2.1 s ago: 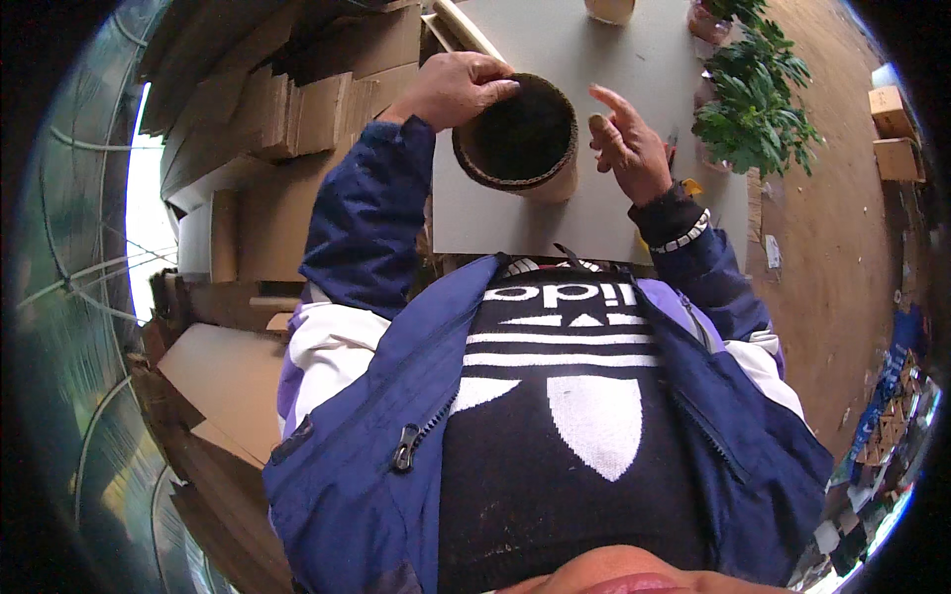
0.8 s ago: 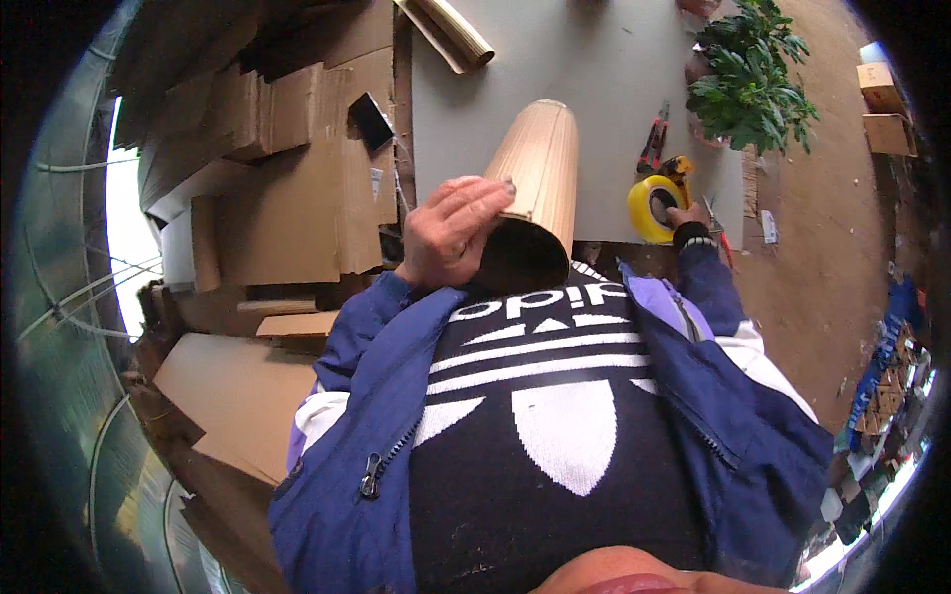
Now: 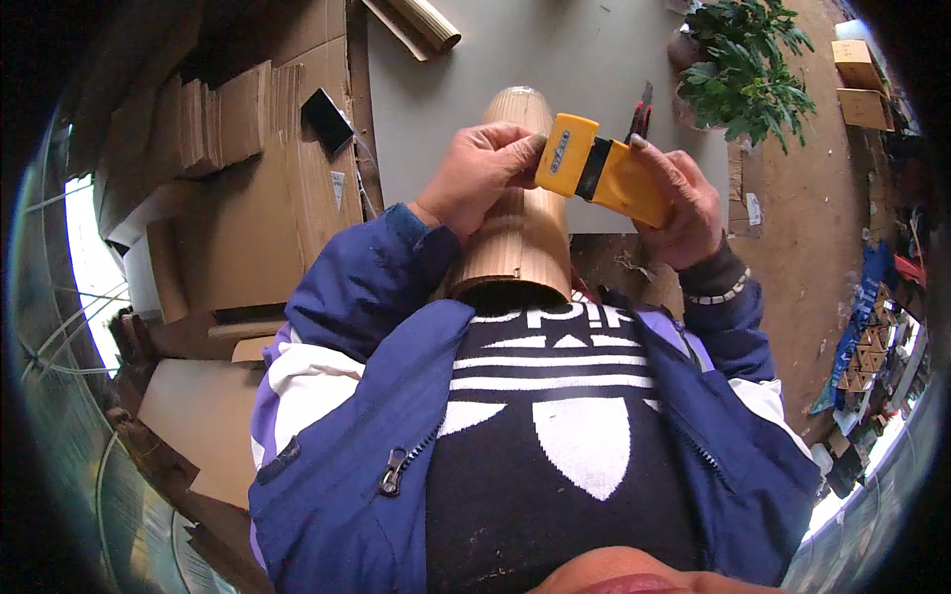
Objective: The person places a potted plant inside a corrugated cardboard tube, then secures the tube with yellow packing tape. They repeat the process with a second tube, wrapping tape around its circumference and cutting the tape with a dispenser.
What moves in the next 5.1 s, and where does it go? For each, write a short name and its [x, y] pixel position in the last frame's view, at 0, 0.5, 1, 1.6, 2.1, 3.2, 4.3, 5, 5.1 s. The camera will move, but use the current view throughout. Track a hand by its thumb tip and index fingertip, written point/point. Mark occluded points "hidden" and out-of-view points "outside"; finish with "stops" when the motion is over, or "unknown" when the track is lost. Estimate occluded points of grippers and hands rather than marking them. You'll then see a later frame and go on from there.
corrugated cardboard tube with plant inside: [514, 205] [509, 200] [503, 195] [486, 195] [448, 198] [422, 200] [451, 185] [424, 165] [423, 167]
yellow packing tape dispenser: [600, 172] [606, 213] [600, 206] [600, 243] [502, 207] [527, 209] [573, 178] [533, 153] [527, 157]
left hand: [536, 133]/[550, 145] [398, 197]/[398, 207] [468, 292]/[472, 255] [419, 271]/[421, 225] [398, 293]/[395, 228] [417, 294]/[380, 237] [456, 268]/[407, 209] [400, 227]/[386, 177] [401, 229]/[387, 178]
right hand: [639, 201]/[634, 139] [632, 223]/[597, 161] [627, 215]/[586, 159] [623, 263]/[597, 219] [508, 198]/[462, 178] [541, 205]/[501, 188] [562, 168]/[513, 165] [532, 142]/[488, 147] [534, 144]/[489, 147]

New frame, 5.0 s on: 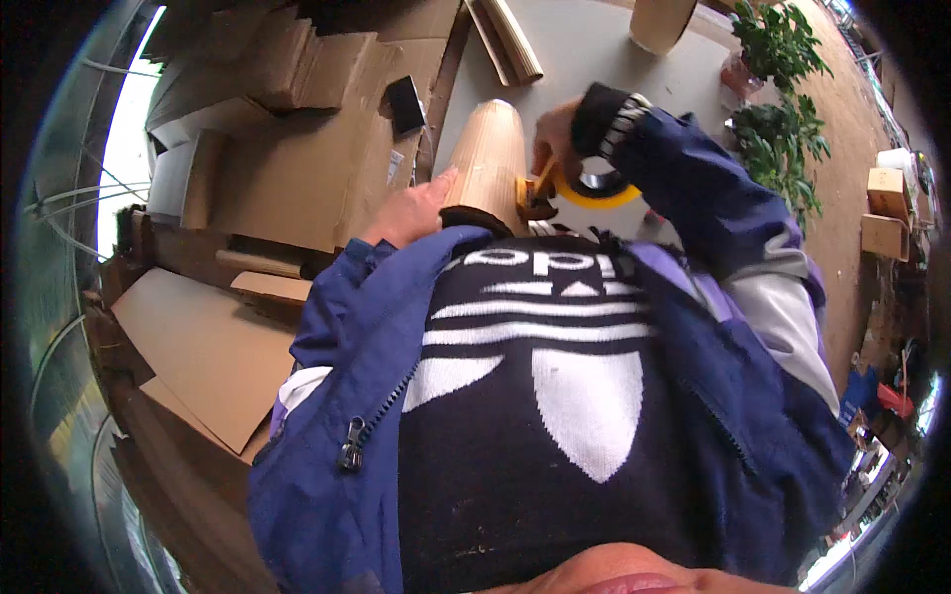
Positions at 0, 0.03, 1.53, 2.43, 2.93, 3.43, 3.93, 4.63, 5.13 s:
corrugated cardboard tube with plant inside: [486, 166] [484, 168] [466, 167] [466, 173] [444, 170] [437, 153] [484, 138] [494, 99] [459, 72]
yellow packing tape dispenser: [580, 181] [573, 183] [570, 187] [571, 197] [504, 126] [542, 117] [592, 206] [567, 184] [567, 184]
left hand: [447, 209]/[451, 164] [448, 211]/[451, 166] [444, 222]/[425, 175] [441, 238]/[419, 196] [408, 218]/[403, 187] [393, 161]/[402, 148] [447, 109]/[440, 114] [477, 67]/[463, 54] [418, 81]/[412, 52]
right hand: [579, 176]/[541, 171] [579, 179]/[541, 172] [576, 186]/[548, 168] [562, 195]/[544, 191] [534, 128]/[540, 82] [564, 121]/[567, 98] [604, 191]/[617, 186] [535, 74]/[530, 55] [543, 71]/[537, 61]

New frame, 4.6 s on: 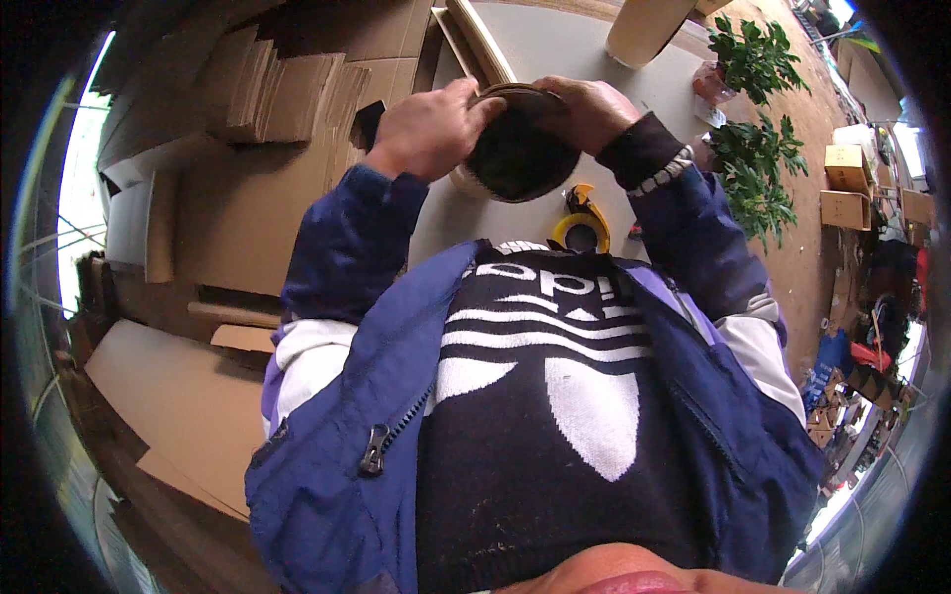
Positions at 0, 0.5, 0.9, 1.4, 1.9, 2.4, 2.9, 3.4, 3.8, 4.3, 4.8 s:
corrugated cardboard tube with plant inside: [513, 146] [480, 117] [458, 101] [540, 67] outside outside [609, 32] stops
yellow packing tape dispenser: [580, 226] [580, 226] [584, 229] [579, 231] [579, 231] [579, 231] [579, 231] [574, 235] [576, 239] [609, 251] [633, 268]
left hand: [497, 110]/[470, 90] [438, 127]/[424, 91] [436, 131]/[416, 104] [500, 42]/[491, 35] outside outside [557, 82]/[562, 76] [503, 222]/[503, 214] [563, 204]/[572, 164] [607, 189]/[601, 190] [616, 197]/[608, 206]
right hand: [548, 115]/[538, 92] [559, 114]/[545, 97] [581, 235]/[578, 223] [596, 246]/[596, 232] [611, 241]/[612, 230] [608, 239]/[609, 229] [609, 249]/[612, 240] [581, 243]/[594, 230] [579, 248]/[580, 229] [594, 258]/[582, 241] [613, 284]/[602, 270]

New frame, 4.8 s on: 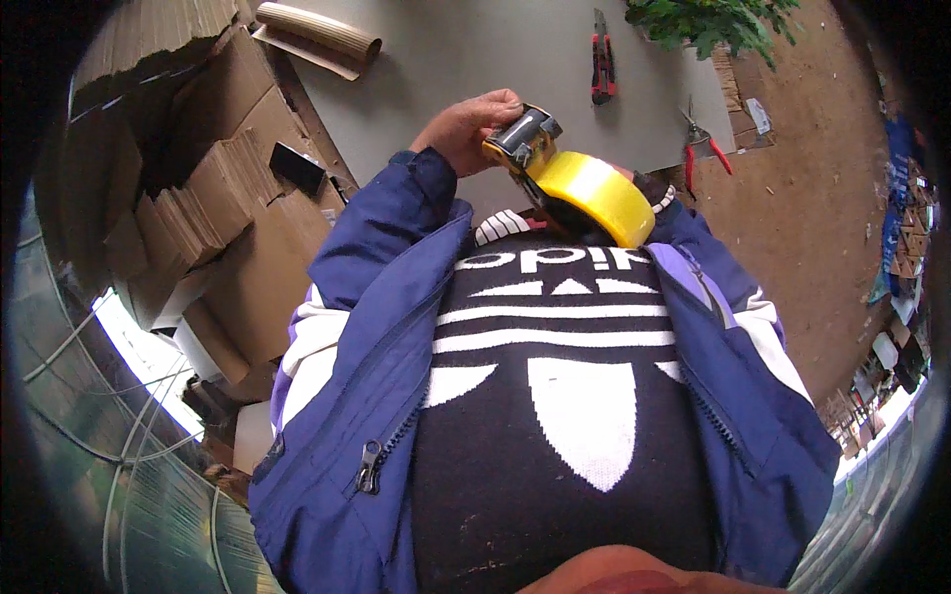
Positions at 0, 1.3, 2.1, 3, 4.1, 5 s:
yellow packing tape dispenser: [572, 181] [588, 131] [481, 171] [535, 251] [516, 253] [525, 285]
left hand: [510, 98]/[511, 112] [551, 100]/[550, 51] [480, 175]/[469, 59] [535, 217]/[566, 169] [517, 226]/[523, 126] [530, 245]/[538, 153]
right hand: [561, 208]/[546, 193] [557, 156]/[536, 131] [670, 128]/[676, 114] [644, 176]/[622, 181] [611, 191]/[639, 182] [587, 219]/[599, 204]

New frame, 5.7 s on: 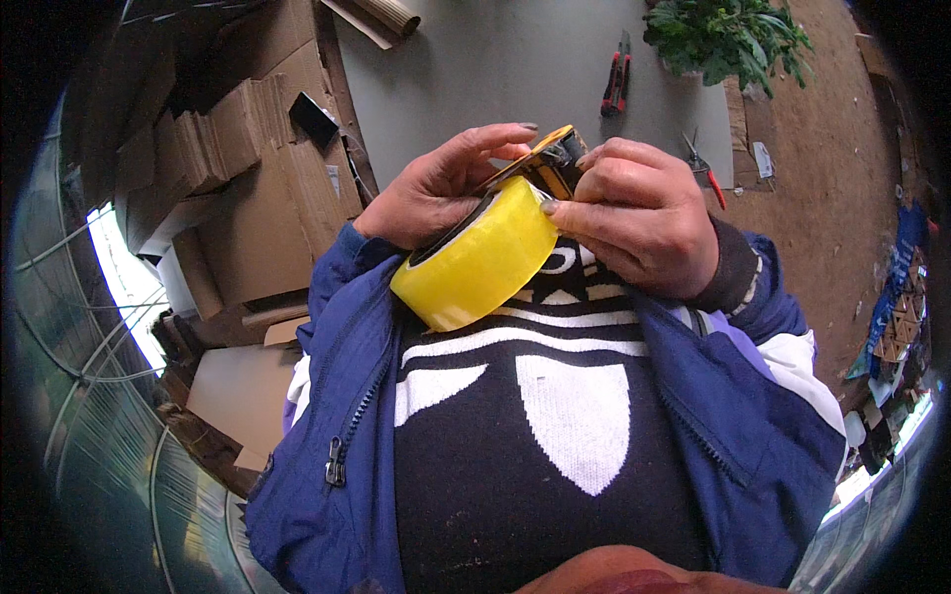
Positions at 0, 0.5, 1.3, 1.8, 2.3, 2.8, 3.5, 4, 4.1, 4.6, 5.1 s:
yellow packing tape dispenser: [487, 235] [491, 218] [493, 193] [512, 163] [508, 150] [502, 179] [511, 196] [482, 192] [478, 191] [488, 194] [458, 201]
red and black utility knife: [617, 77] [617, 77] [617, 77] [617, 77] [617, 77] [617, 77] [617, 77] [617, 77] [617, 77] [617, 77] [594, 72]
left hand: [500, 210]/[525, 128] [498, 200]/[513, 108] [487, 156]/[512, 123] [435, 200]/[473, 115] [395, 213]/[420, 124] [529, 127]/[548, 136] [529, 168]/[556, 166] [488, 160]/[517, 150] [480, 155]/[507, 145] [481, 181]/[510, 147] [464, 170]/[487, 152]
right hand: [575, 229]/[561, 214] [634, 218]/[622, 184] [581, 209]/[543, 101] [586, 195]/[571, 92] [601, 191]/[592, 78] [600, 219]/[574, 104] [578, 155]/[576, 144] [655, 162]/[670, 152] [673, 164]/[692, 155] [642, 125]/[654, 109] [592, 97]/[589, 83]

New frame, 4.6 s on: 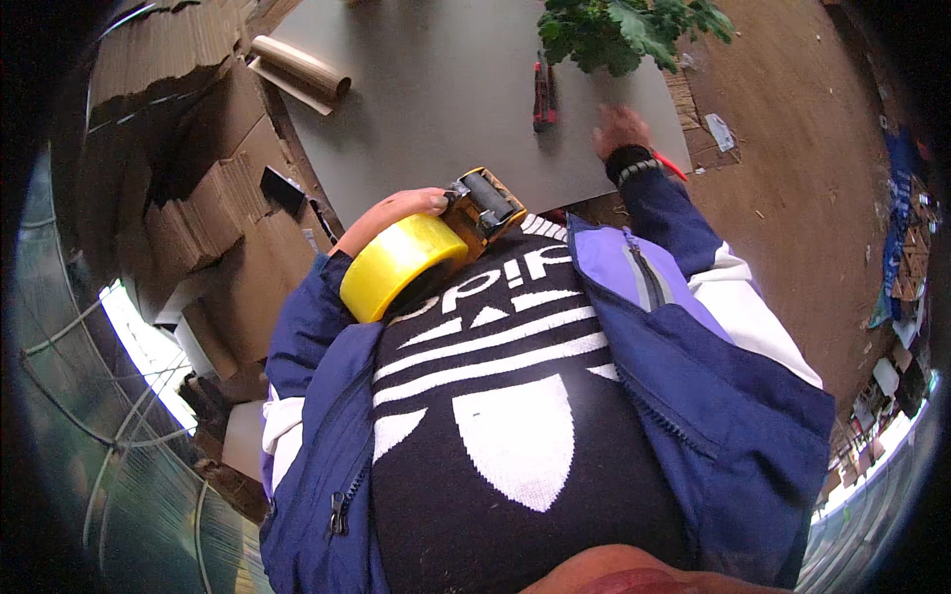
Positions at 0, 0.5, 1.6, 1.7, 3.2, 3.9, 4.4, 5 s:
yellow packing tape dispenser: [428, 249] [402, 261] [412, 294] [412, 294] [405, 298] [412, 307] [404, 306] [411, 300]
red and black utility knife: [544, 94] [508, 101] [450, 318] [446, 320] [407, 320] [416, 315] [388, 329] [400, 310]
left hand: [420, 237]/[438, 202] [400, 234]/[420, 210] [437, 240]/[448, 237] [437, 240]/[448, 237] [426, 243]/[433, 233] [439, 251]/[435, 229] [430, 251]/[428, 230] [436, 246]/[434, 227]
right hand: [592, 128]/[601, 108] [528, 116]/[526, 101] [531, 240]/[500, 201] [531, 242]/[499, 203] [525, 231]/[490, 197] [506, 223]/[516, 203] [494, 247]/[507, 224] [502, 225]/[514, 204]

